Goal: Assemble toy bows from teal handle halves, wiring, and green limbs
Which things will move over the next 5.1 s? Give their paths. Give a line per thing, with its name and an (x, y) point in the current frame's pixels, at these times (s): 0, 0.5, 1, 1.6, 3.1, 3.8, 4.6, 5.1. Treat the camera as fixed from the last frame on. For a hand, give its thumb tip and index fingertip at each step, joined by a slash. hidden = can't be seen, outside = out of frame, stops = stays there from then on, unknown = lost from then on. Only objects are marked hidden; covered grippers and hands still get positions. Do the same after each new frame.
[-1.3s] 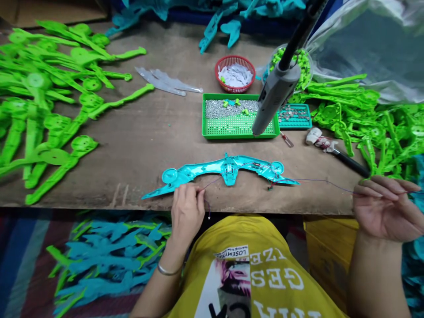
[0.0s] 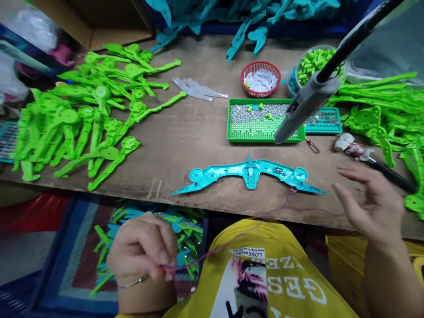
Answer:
long thin red wiring harness: (242, 232) (238, 201) (248, 186) (251, 177) (256, 174) (255, 170) (263, 174) (262, 175)
short thin red wire: (361, 191) (360, 206) stops
left hand: (167, 268)/(165, 264) (198, 194)/(194, 197) (242, 185)/(242, 185) (237, 186)/(236, 182) (247, 184)/(242, 184) (242, 179)/(235, 175) (252, 171)/(250, 175) (253, 174)/(251, 176)
right hand: (333, 189)/(336, 175) (271, 214)/(264, 199) (253, 192)/(247, 186) (274, 171)/(276, 176) (265, 167)/(269, 174) (264, 167)/(262, 171) (275, 171)/(272, 175) (273, 173)/(272, 175)

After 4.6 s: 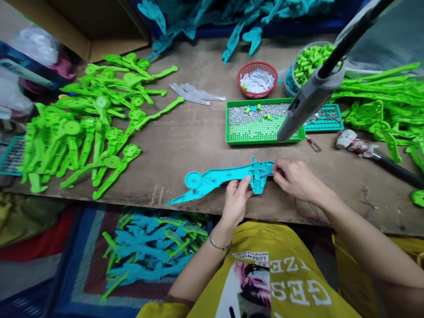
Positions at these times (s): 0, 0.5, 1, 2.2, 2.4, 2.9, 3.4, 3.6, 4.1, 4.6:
long thin red wiring harness: (264, 176) (263, 177) (265, 177) (263, 182) (263, 182) (263, 182) (265, 181) (265, 181) (259, 183) (255, 183)
left hand: (252, 174)/(252, 177) (254, 177)/(252, 178) (254, 178)/(255, 179) (257, 190)/(253, 186) (255, 186)/(253, 187) (254, 188)/(254, 187) (256, 185)/(254, 185) (254, 183)/(254, 182) (247, 184)/(254, 185) (239, 184)/(246, 183)
right hand: (276, 172)/(274, 176) (274, 174)/(273, 176) (272, 176)/(272, 179) (268, 177)/(269, 181) (272, 179)/(267, 183) (274, 179)/(266, 182) (271, 178)/(267, 180) (273, 180)/(267, 180) (268, 184)/(258, 182) (271, 182)/(259, 177)

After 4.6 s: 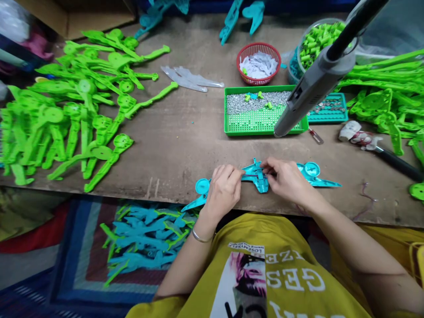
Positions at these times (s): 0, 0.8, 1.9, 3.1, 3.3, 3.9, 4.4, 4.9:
teal bow handle half: (258, 174) (258, 173) (258, 173) (258, 173) (258, 174) (262, 173) (279, 170) (279, 170)
left hand: (238, 176)/(245, 176) (232, 182)/(237, 181) (232, 184)/(239, 183) (230, 184)/(235, 181) (227, 184)/(231, 181) (199, 180)/(200, 176) unknown
right hand: (271, 175)/(259, 170) (269, 169)/(265, 160) (265, 173)/(265, 166) (267, 170)/(263, 164) (267, 170)/(263, 165) (269, 170)/(263, 164) (294, 181)/(292, 181) (284, 169)/(279, 169)

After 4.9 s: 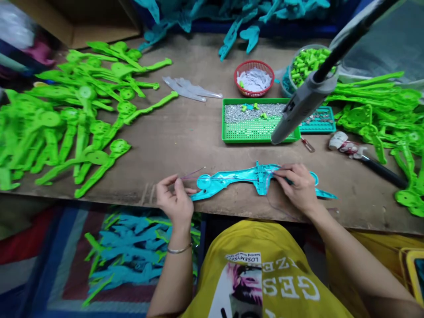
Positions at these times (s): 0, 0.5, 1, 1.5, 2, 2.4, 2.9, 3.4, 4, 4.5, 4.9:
long thin red wiring harness: (252, 178) (272, 176) (262, 178) (275, 168) (275, 171) (280, 174) (290, 176) (288, 176) (287, 176) (283, 175) (232, 173)
green bow limb: (74, 162) (74, 162) (74, 162) (68, 163) (83, 157) (199, 181) (216, 181) (223, 172) (223, 170) (221, 173) (222, 174)
left hand: (183, 178)/(177, 178) (201, 174)/(199, 171) (212, 182)/(206, 170) (102, 141)/(97, 137) (90, 149)/(83, 158) (202, 189)/(214, 184) (218, 190)/(234, 186) (222, 180)/(240, 179) (223, 179)/(241, 180) (239, 209)/(232, 171) (228, 184)/(225, 183)
right hand: (279, 176)/(275, 176) (313, 175)/(313, 177) (214, 175)/(214, 177) (254, 162)/(256, 163) (255, 166)/(257, 165) (264, 169)/(265, 168) (272, 170)/(272, 170) (272, 170)/(271, 171) (271, 169)/(270, 171) (263, 171)/(263, 173) (223, 176)/(230, 181)

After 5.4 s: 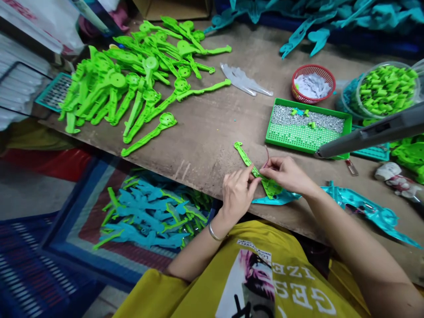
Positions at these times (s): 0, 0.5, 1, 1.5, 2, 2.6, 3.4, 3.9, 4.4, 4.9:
long thin red wiring harness: (266, 168) (265, 165) (263, 173) (265, 178) (260, 176) (258, 174) (250, 169) (248, 168) (248, 169) (250, 172)
left hand: (257, 178)/(254, 169) (249, 179)/(243, 164) (262, 179)/(251, 166) (263, 179)/(254, 172) (262, 181)/(255, 172) (261, 181)/(254, 174) (260, 182)/(249, 167) stops
right hand: (259, 171)/(263, 175) (260, 173)/(261, 176) (260, 176)/(263, 176) (265, 181)/(262, 179) (265, 187)/(256, 182) (259, 179)/(253, 169) (254, 167)/(248, 169) (251, 166)/(245, 169) (248, 167)/(245, 170) (251, 164)/(247, 166)

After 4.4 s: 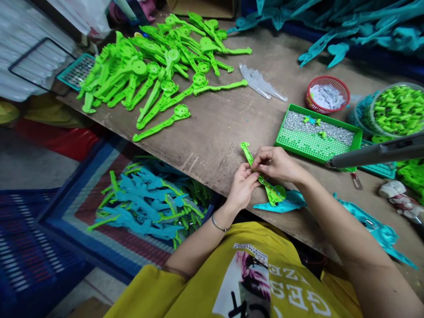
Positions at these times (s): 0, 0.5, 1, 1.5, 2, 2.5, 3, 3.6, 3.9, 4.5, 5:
long thin red wiring harness: (256, 170) (258, 173) (254, 168) (255, 169) (254, 166) (252, 164) (253, 164) (254, 167) (253, 168) (264, 178) (268, 186)
left hand: (263, 173)/(255, 167) (263, 171)/(255, 166) (262, 171)/(254, 167) (262, 171)/(255, 168) (262, 171)/(255, 168) (261, 172)/(255, 168) (261, 170)/(255, 168) (260, 172)/(255, 168) (261, 172)/(255, 168) (265, 171)/(256, 169) (272, 179)/(255, 168)
right hand: (256, 168)/(253, 170) (260, 165)/(256, 166) (252, 161)/(246, 163) (253, 161)/(246, 154) (257, 163)/(247, 154) (256, 162)/(247, 150) (254, 161)/(247, 154) (255, 161)/(248, 152) (255, 170)/(247, 164) (272, 182)/(271, 175) (274, 198)/(267, 190)

